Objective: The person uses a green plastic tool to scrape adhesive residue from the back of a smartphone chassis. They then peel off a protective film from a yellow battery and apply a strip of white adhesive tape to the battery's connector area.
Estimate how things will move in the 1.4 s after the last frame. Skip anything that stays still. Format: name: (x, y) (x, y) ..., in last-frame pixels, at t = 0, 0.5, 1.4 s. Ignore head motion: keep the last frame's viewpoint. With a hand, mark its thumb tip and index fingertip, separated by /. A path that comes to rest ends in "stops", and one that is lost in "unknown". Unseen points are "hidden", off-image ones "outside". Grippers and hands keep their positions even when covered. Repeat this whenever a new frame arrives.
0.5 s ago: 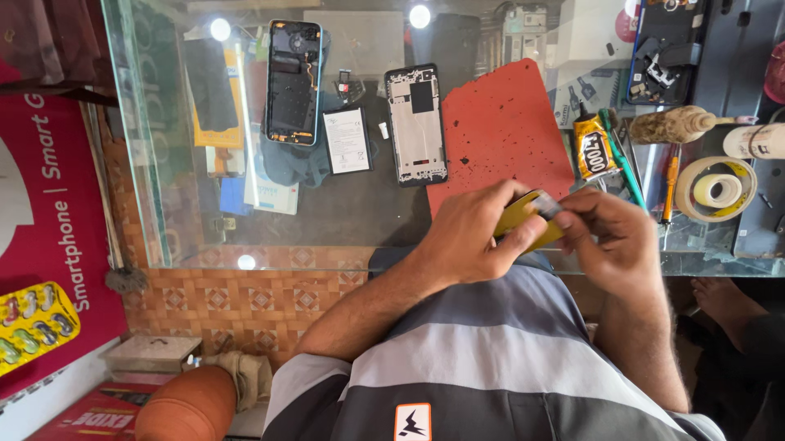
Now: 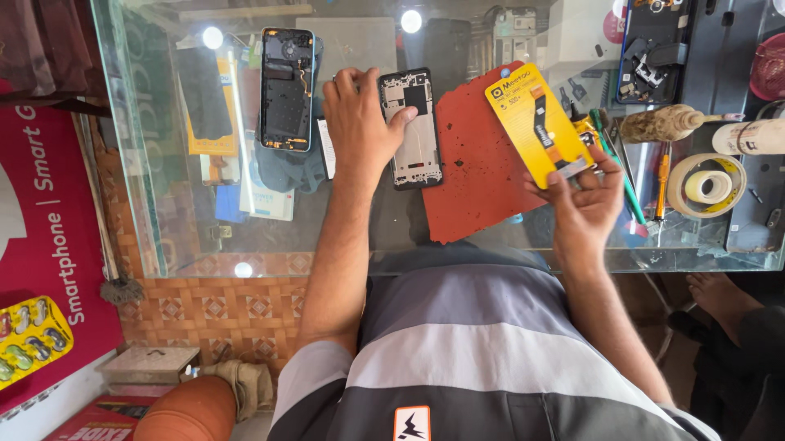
yellow flex cable package: (537, 125) (514, 129) (514, 129)
silver and black phone chassis: (411, 127) (441, 162) (460, 171)
yellow and black glue tube: (589, 138) (589, 138) (553, 198)
left hand: (411, 113)/(374, 72) (434, 124)/(419, 95) (504, 194)/(505, 168)
right hand: (555, 174)/(590, 148) (566, 169)/(582, 163) (564, 203)/(582, 196)

